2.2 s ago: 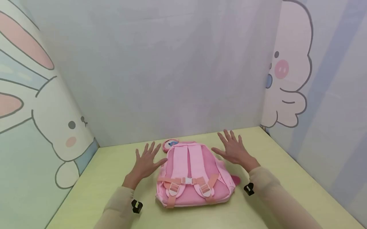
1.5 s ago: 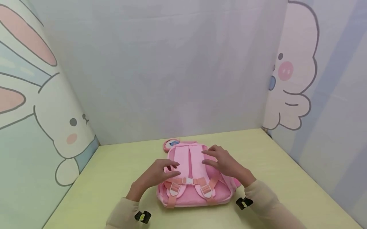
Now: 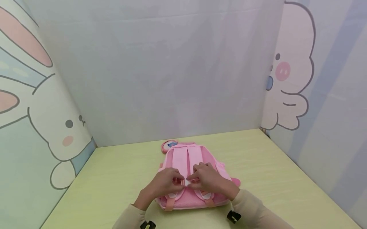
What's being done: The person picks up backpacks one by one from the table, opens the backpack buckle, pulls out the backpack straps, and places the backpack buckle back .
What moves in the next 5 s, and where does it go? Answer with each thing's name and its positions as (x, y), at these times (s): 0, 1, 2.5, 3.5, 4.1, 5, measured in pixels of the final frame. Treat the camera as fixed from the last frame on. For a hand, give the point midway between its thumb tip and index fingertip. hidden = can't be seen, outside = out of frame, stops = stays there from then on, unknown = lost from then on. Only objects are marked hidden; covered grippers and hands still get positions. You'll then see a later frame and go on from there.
left hand: (184, 188) (183, 188) (182, 187) (182, 186) (181, 186) (172, 185)

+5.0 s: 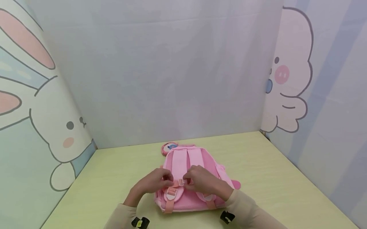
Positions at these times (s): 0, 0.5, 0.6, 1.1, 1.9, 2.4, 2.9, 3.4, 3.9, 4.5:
pink backpack chest strap with white buckle: (181, 183) (181, 182) (181, 182) (181, 181) (183, 179) (183, 179) (183, 179) (183, 177) stops
left hand: (172, 187) (173, 184) (173, 184) (176, 183) (179, 181) (173, 182) (174, 182) (175, 180) (177, 179) (177, 177)

